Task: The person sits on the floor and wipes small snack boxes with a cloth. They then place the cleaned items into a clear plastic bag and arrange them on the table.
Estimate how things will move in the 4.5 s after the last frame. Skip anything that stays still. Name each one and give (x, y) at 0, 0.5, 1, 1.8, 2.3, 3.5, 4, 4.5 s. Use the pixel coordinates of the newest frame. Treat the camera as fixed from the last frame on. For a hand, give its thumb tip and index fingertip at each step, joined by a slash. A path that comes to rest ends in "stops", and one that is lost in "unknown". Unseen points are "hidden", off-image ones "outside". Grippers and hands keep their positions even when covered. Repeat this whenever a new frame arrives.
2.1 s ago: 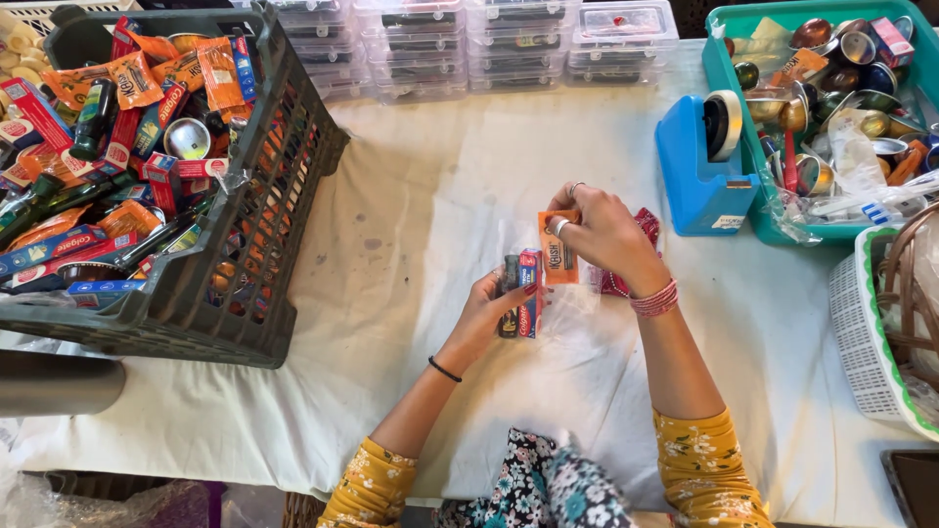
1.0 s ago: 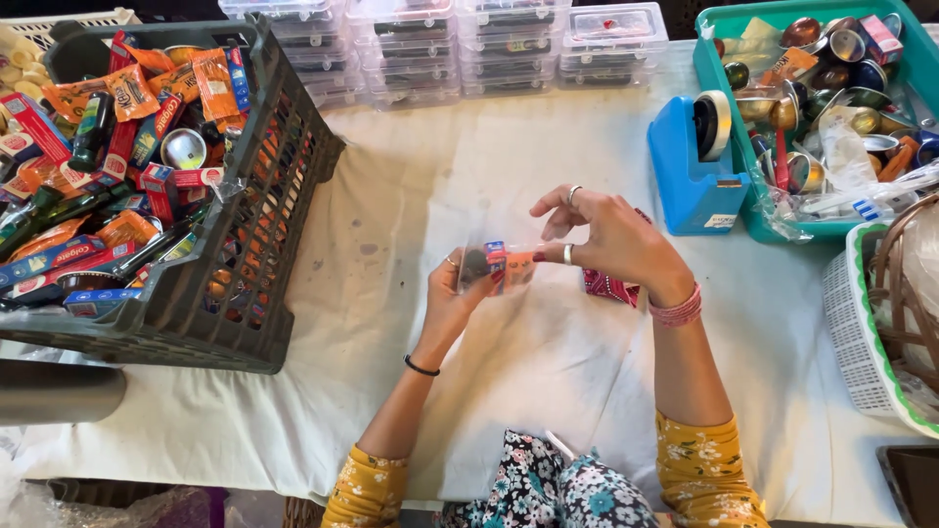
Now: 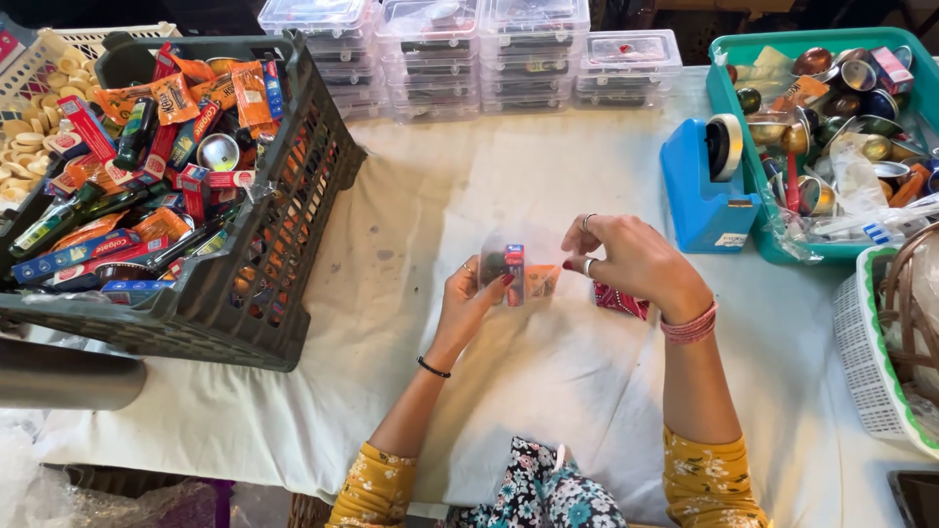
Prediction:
clear plastic bag with miniature bottle, toothpaste box and sachet: (518, 273) (524, 273) (530, 233) (517, 259) (511, 252) (414, 163) stops
left hand: (508, 281)/(507, 267) (493, 250)/(496, 238) (482, 184)/(496, 184) (479, 219)/(474, 210) (562, 287)/(526, 239) (458, 183)/(432, 158) (458, 180)/(431, 152) (423, 169)/(396, 149)
right hand: (572, 264)/(573, 250) (577, 251)/(577, 247) (581, 231)/(583, 227) (551, 245)/(552, 246) (557, 234)/(556, 229) (580, 212)/(591, 189) stops

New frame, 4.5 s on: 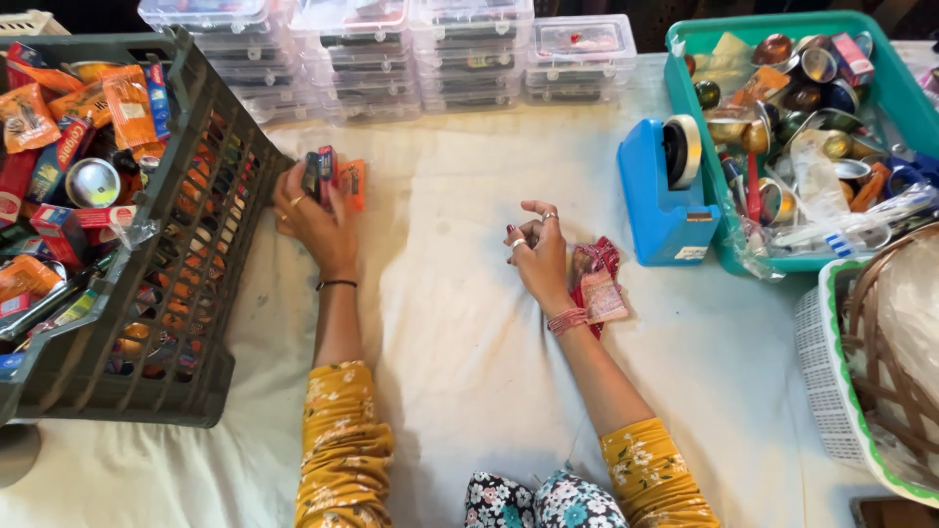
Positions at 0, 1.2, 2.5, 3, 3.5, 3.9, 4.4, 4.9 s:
clear plastic bag with miniature bottle, toothpaste box and sachet: (335, 179) (327, 209) stops
small red and blue Colgate box: hidden hidden (51, 191) (127, 210) (160, 192) (343, 296) (408, 306) (530, 326)
small orange sachet: hidden hidden hidden hidden hidden (331, 158) (411, 209) (511, 272)
miniature dark green bottle: hidden hidden outside hidden hidden hidden (421, 264) (421, 264)
left hand: (338, 184)/(302, 162) (142, 167)/(130, 159) outside (109, 127)/(84, 111) (168, 142)/(156, 124) (336, 198)/(327, 166) (576, 290)/(541, 224) outside
right hand: (514, 230)/(526, 206) (511, 234)/(521, 210) (514, 239)/(523, 213) (511, 240)/(524, 218) (511, 241)/(521, 219) (515, 235)/(524, 219) (520, 249)/(523, 237) (679, 170)/(860, 162)

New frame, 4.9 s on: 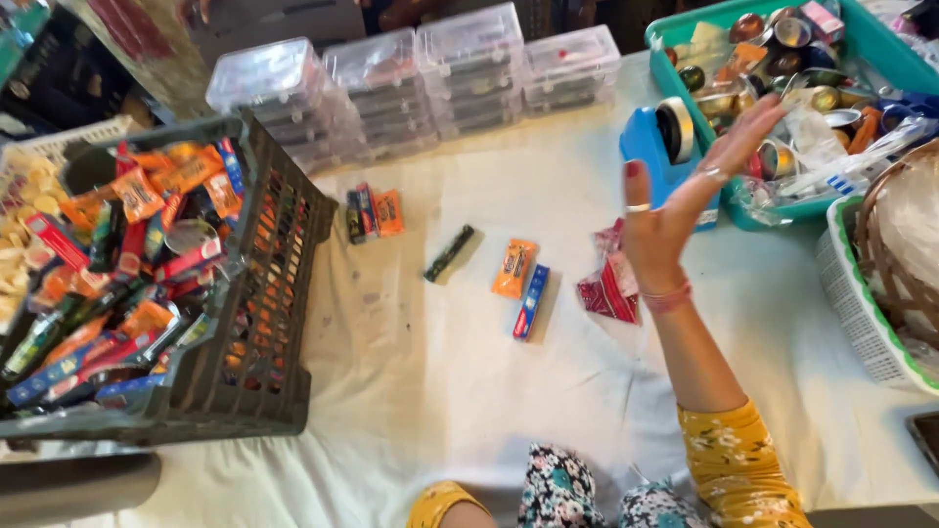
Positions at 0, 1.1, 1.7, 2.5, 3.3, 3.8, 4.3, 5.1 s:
red patterned cloth: (609, 279) (583, 303) (598, 277) (544, 279) (542, 270) (546, 272) (588, 268) (538, 267)
small red and blue Colgate box: (531, 302) (527, 300) (543, 286) (529, 317) (532, 316) (534, 313) (534, 294) (537, 313)
small orange sachet: (514, 268) (509, 279) (442, 291) stops
left hand: outside/(623, 511) (510, 298)/(511, 272) (541, 306)/(533, 277) (474, 287)/(538, 280) (479, 286)/(537, 285) (511, 288)/(540, 288) (521, 299)/(543, 288) (521, 294)/(539, 294)
right hand: (632, 159)/(775, 125) (576, 277)/(573, 253) (605, 281)/(582, 260) (536, 296)/(527, 269) (536, 300)/(521, 271) (545, 286)/(536, 277) (616, 241)/(600, 240) (558, 309)/(527, 279)

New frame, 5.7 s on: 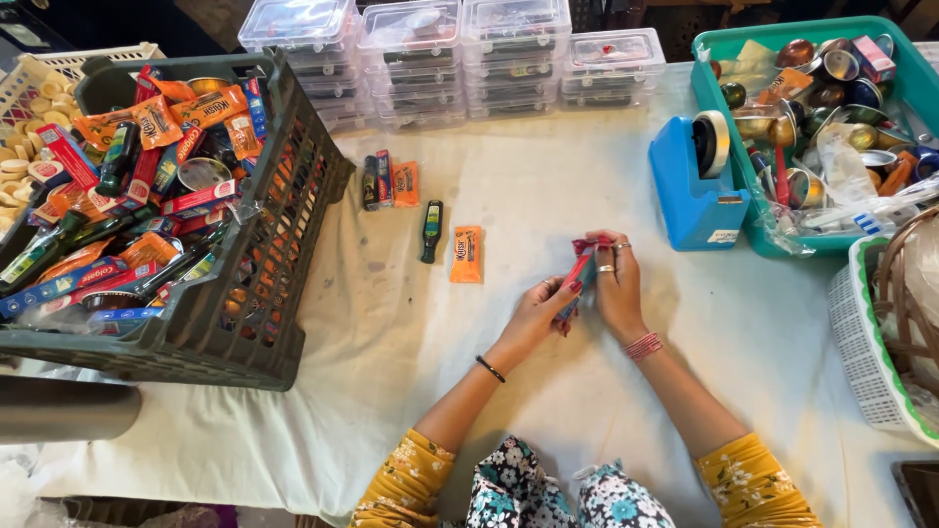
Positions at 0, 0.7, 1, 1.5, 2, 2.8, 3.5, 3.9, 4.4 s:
red patterned cloth: (588, 257) (550, 257) (583, 250) (606, 238) (562, 257) (548, 275) (588, 244) (579, 250) (550, 244)
small red and blue Colgate box: (575, 279) (549, 287) (569, 283) (564, 257) (538, 282) (505, 264) (571, 268) (572, 279) (531, 281)
left hand: (572, 286)/(580, 287) (533, 263)/(554, 285) (584, 296)/(575, 287) (554, 269)/(562, 260) (554, 278)/(531, 275) (536, 262)/(527, 271) (569, 294)/(558, 266) (566, 295)/(564, 287) (508, 261)/(539, 271)
right hand: (599, 246)/(587, 240) (555, 281)/(542, 260) (589, 247)/(579, 238) (629, 222)/(626, 222) (573, 259)/(565, 240) (549, 286)/(541, 250) (597, 244)/(592, 236) (601, 243)/(584, 240) (561, 269)/(552, 246)

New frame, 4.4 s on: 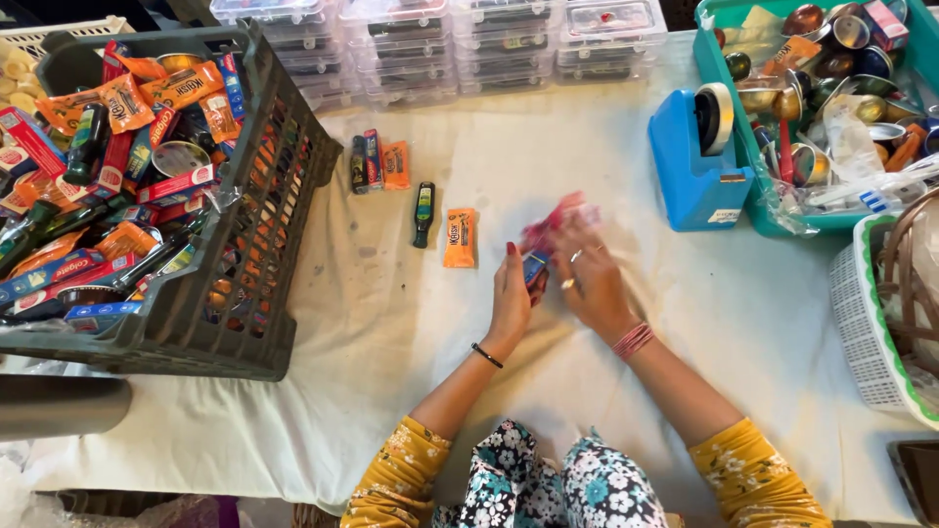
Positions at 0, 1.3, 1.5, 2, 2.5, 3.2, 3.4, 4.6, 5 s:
red patterned cloth: (555, 227) (588, 231) (592, 228) (566, 230) (583, 225) (531, 269) (557, 236) (519, 264) (539, 242)
small red and blue Colgate box: (534, 265) (580, 271) (572, 254) (549, 275) (561, 251) (528, 232) (544, 269) (536, 226) (548, 229)
left hand: (510, 245)/(542, 256) (593, 285)/(574, 254) (566, 272)/(565, 249) (537, 256)/(555, 258) (554, 263)/(559, 260) (503, 239)/(537, 235) (537, 249)/(553, 242) (495, 231)/(541, 237) (511, 241)/(541, 250)
right hand: (566, 254)/(556, 230) (595, 226)/(596, 221) (610, 222)/(604, 217) (572, 258)/(558, 228) (592, 238)/(592, 200) (546, 294)/(527, 262) (578, 270)/(562, 227) (540, 300)/(518, 266) (540, 284)/(531, 259)

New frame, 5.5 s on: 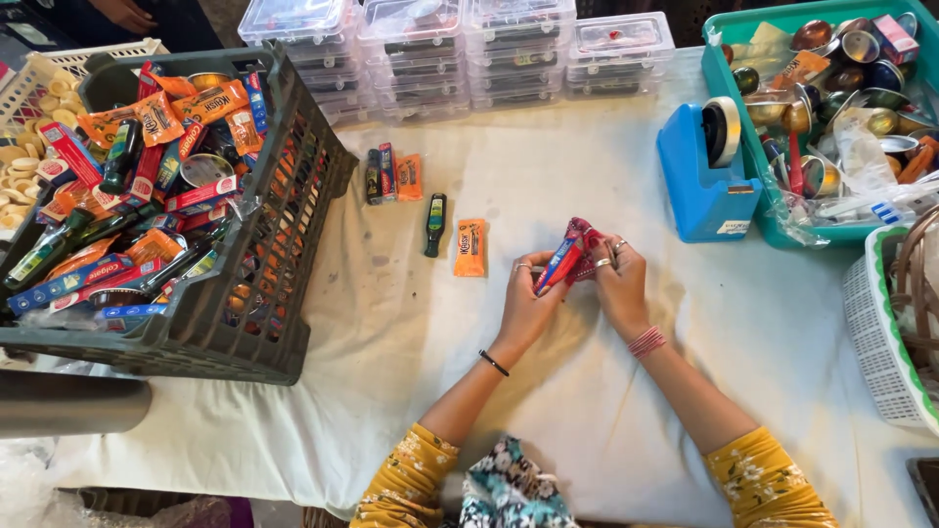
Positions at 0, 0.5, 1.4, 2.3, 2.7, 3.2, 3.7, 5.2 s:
red patterned cloth: (582, 248) (533, 260) (591, 248) (556, 231) (578, 252) (569, 284) (572, 287) (525, 256)
small red and blue Colgate box: (558, 265) (527, 230) (571, 277) (539, 269) (560, 282) (564, 245) (546, 220) (619, 191)
small orange sachet: (471, 246) (471, 246) (471, 246) (471, 246) (471, 246) (471, 246) (471, 246) (510, 289)
left hand: (567, 278)/(553, 255) (511, 250)/(541, 249) (574, 295)/(574, 276) (552, 261)/(547, 243) (533, 258)/(549, 254) (563, 272)/(542, 257) (563, 275)/(542, 255) (481, 246)/(537, 240)
right hand: (599, 239)/(584, 237) (540, 300)/(531, 271) (605, 238)/(595, 234) (555, 276)/(561, 234) (594, 243)/(582, 260) (575, 247)/(564, 262) (567, 251)/(559, 264) (537, 292)/(529, 255)

